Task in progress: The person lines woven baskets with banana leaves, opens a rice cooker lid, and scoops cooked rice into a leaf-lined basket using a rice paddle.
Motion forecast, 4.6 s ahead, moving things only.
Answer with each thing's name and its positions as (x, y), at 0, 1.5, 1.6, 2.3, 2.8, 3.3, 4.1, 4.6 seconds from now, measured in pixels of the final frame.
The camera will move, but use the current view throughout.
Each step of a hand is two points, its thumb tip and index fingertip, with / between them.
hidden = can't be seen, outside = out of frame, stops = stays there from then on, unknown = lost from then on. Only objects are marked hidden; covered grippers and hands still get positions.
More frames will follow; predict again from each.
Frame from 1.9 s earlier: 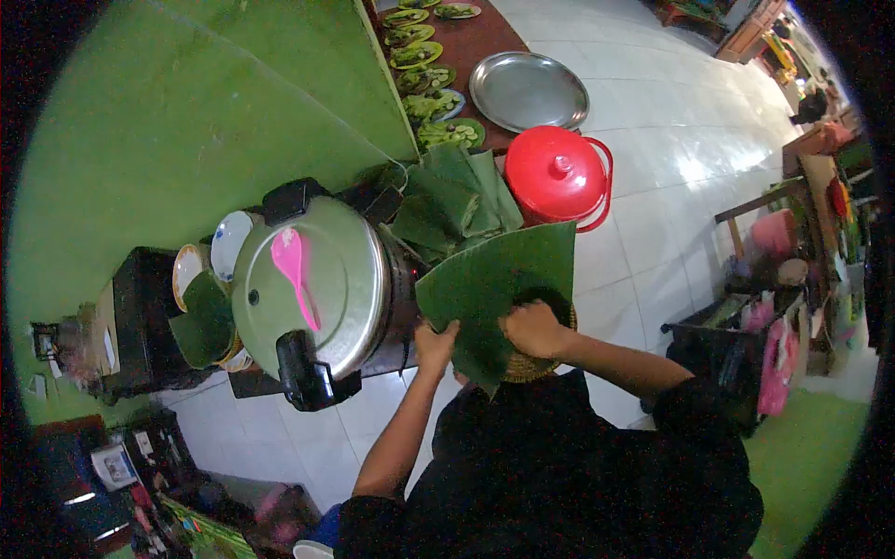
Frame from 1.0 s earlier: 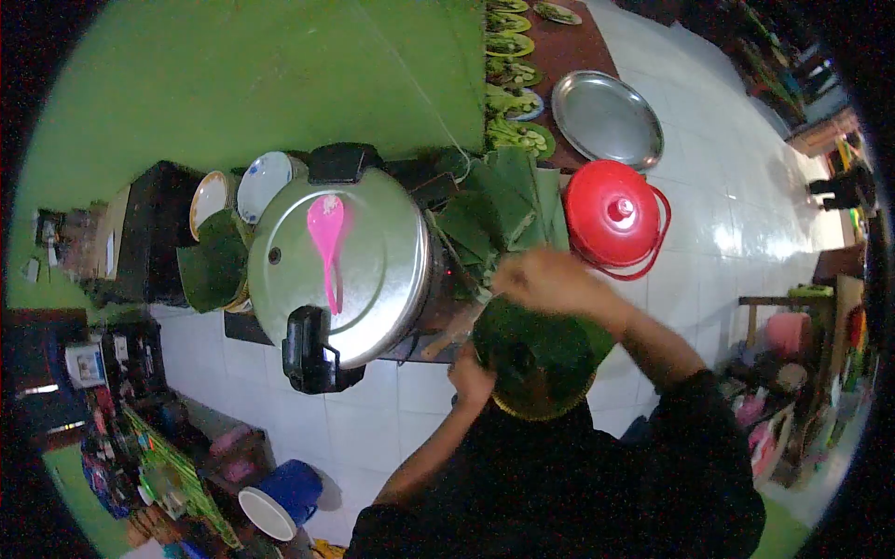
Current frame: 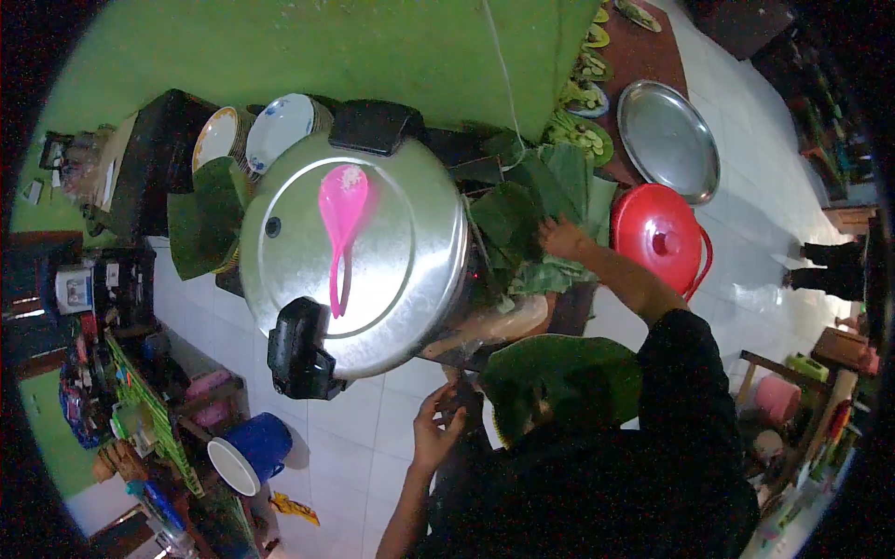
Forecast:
broad banana leaf with pale underside: (562, 189) (652, 160) (711, 346) outside (454, 528) (531, 385) (255, 423) (524, 513)
left hand: (462, 413)/(448, 386) (571, 472)/(552, 424) unknown
right hand: (554, 235)/(547, 228) (808, 251)/(798, 196) (844, 421)/(861, 332) (617, 549)/(625, 513) (633, 464)/(644, 415) (639, 286)/(658, 245) (559, 207)/(566, 179) (638, 482)/(630, 456)

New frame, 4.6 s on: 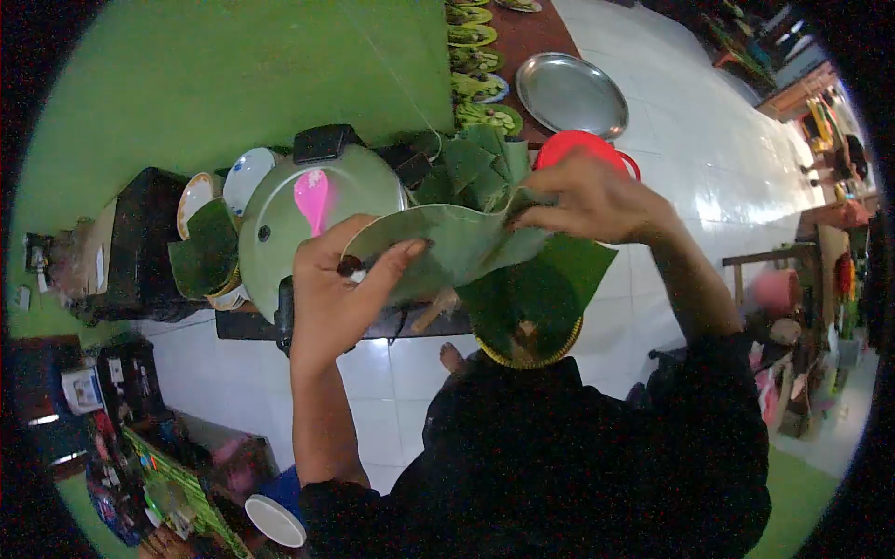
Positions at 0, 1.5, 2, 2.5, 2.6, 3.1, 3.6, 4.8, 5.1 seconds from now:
yellow-rimmed woven basket: (527, 340) (527, 340) (550, 329) hidden hidden hidden (575, 323) (171, 254) (189, 247)
pointed banana leaf: (548, 286) (548, 286) (548, 263) (530, 264) (535, 262) (543, 266) (572, 258) (99, 238) (130, 227)
broad banana leaf with pale underside: (445, 249) (494, 320) (505, 328) (514, 331) (514, 332) (513, 335) (521, 344) (126, 312) (143, 289)
left hand: (413, 256)/(408, 233) (470, 318)/(460, 307) (483, 315)/(461, 296) (484, 305)/(472, 284) (484, 304)/(470, 286) (483, 310)/(473, 292) (502, 317)/(490, 301) (143, 324)/(151, 320) (158, 299)/(165, 298)
right hand: (536, 228)/(510, 205) (515, 334)/(518, 334) (579, 310)/(598, 314) (574, 292)/(583, 288) (576, 292)/(589, 286) (571, 299)/(588, 285) (538, 309)/(531, 290) (598, 237)/(588, 229) (539, 260)/(533, 249)

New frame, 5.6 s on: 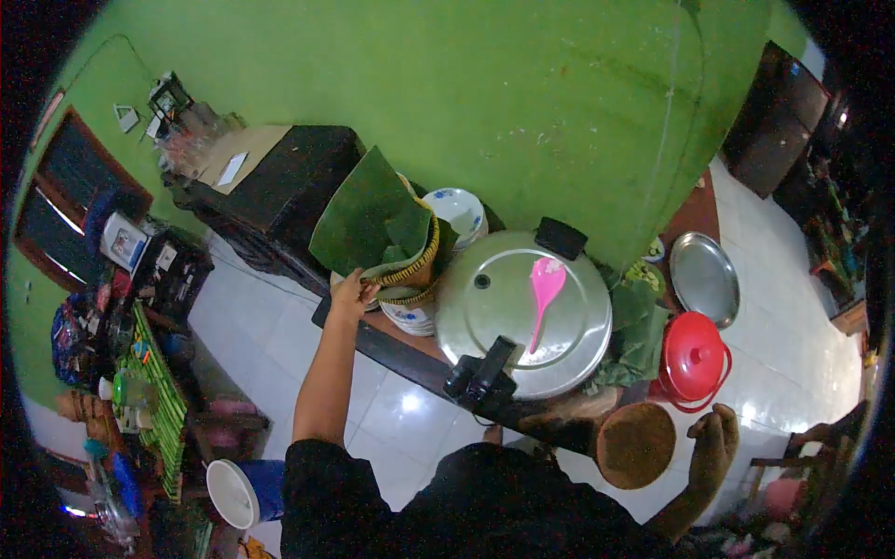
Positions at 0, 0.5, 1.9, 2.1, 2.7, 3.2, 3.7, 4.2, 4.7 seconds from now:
torn banana leaf: hidden hidden (655, 329) (658, 324) (679, 330) (721, 350) (747, 378) (743, 369) (737, 365)
small pale banana leaf scrap: hidden hidden hidden hidden hidden hidden (655, 392) (643, 351) (625, 366)
left hand: (362, 267)/(364, 273) (352, 263)/(357, 277) (392, 483)/(380, 470) (382, 498)/(371, 484) (442, 465)/(427, 456) (641, 373)/(634, 354) (670, 383)/(671, 375) (662, 351)/(657, 341) (649, 368)/(652, 367)
right hand: (715, 418)/(714, 405) (713, 414)/(710, 405) (641, 342)/(641, 334) (648, 341)/(645, 334) (675, 316)/(674, 309) (746, 308)/(742, 308) (773, 346)/(771, 341) (785, 356)/(779, 358) (749, 376)/(751, 376)

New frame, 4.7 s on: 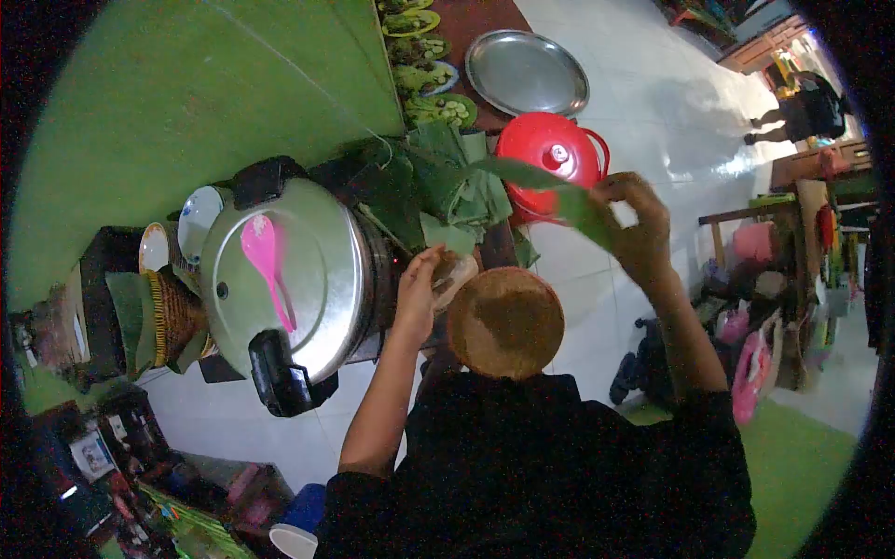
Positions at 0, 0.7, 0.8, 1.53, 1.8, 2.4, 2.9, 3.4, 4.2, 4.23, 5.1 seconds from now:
torn banana leaf: (559, 196) (491, 313) (479, 317) (484, 331) (469, 309) (487, 330) (490, 337) (476, 328) (478, 339) stops
left hand: (431, 258)/(442, 248) (466, 336)/(453, 339) (463, 336)/(448, 334) (489, 322)/(482, 312) (467, 314)/(463, 307) (461, 318)/(459, 300) (470, 323)/(472, 314) (461, 305)/(459, 300) (414, 461)/(400, 449) (418, 466)/(402, 455) (390, 420)/(383, 408)
right hand: (594, 204)/(599, 201) (488, 375)/(490, 359) (485, 380)/(487, 362) (531, 372)/(536, 348) (509, 367)/(513, 339) (505, 372)/(503, 362) (492, 373)/(492, 365) (475, 360)/(477, 349) (455, 176)/(459, 185) (456, 176)/(459, 184) (417, 154)/(418, 151)

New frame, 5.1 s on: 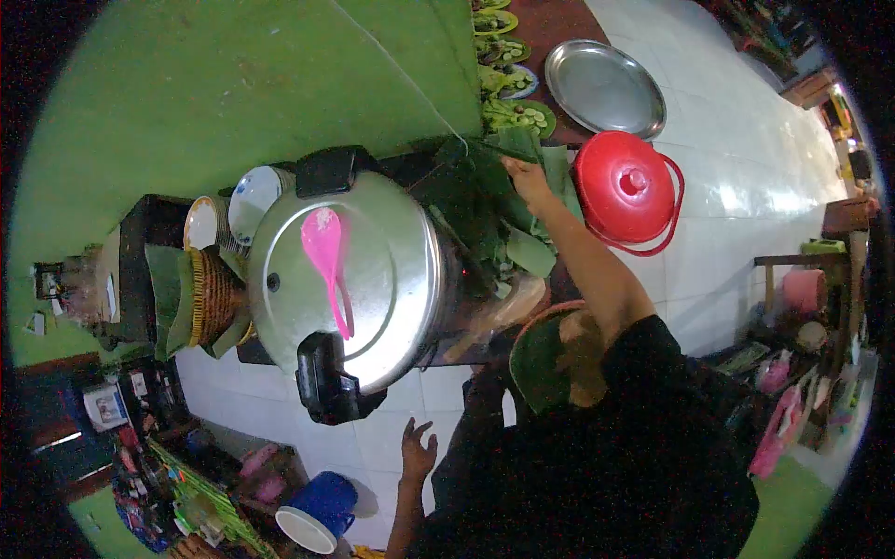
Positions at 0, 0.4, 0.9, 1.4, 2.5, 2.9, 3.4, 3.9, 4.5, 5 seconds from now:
wide dark banana leaf: (503, 165) (504, 174) (521, 169) (511, 156) (583, 229) (482, 209) (232, 197) (501, 244) (639, 330) (592, 347)
left hand: (434, 437)/(429, 423) (426, 436)/(420, 423) (437, 474)/(431, 464) (444, 455)/(440, 445) (554, 321)/(536, 276) (444, 342)/(419, 291) (211, 306)/(175, 270) (500, 340)/(493, 258) (574, 319)/(576, 285) (546, 311)/(544, 297)
right hand: (502, 162)/(502, 159) (522, 159)/(524, 151) (537, 194)/(552, 178) (537, 135)/(542, 127) (701, 307)/(686, 211) (490, 316)/(487, 261) (539, 246)/(537, 234) (624, 212)/(547, 217) (709, 352)/(699, 324) (641, 373)/(656, 367)

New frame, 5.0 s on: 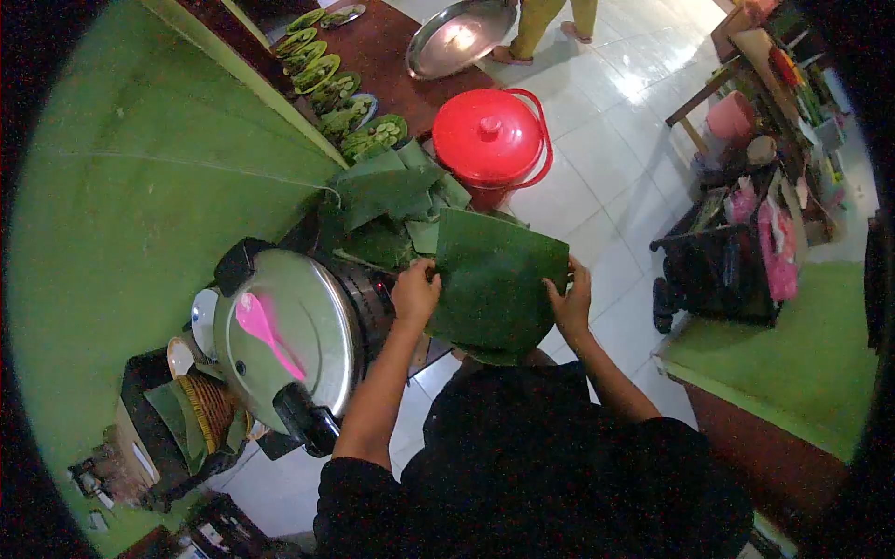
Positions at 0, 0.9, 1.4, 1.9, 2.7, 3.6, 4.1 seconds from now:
torn banana leaf: (496, 355) hidden hidden hidden hidden hidden (459, 349)
wide dark banana leaf: (496, 282) (500, 289) (502, 292) (500, 287) (504, 291) (509, 278) (465, 260)
left hand: (438, 277)/(430, 267) (452, 279)/(440, 272) (453, 277)/(437, 267) (446, 266)/(436, 245) (455, 290)/(431, 266) (458, 282)/(457, 268) (417, 269)/(407, 257)
right hand: (554, 278)/(564, 264) (503, 312)/(497, 301) (541, 305)/(553, 290) (538, 319)/(543, 293) (550, 296)/(574, 270) (500, 310)/(494, 305) (573, 217)/(562, 206)

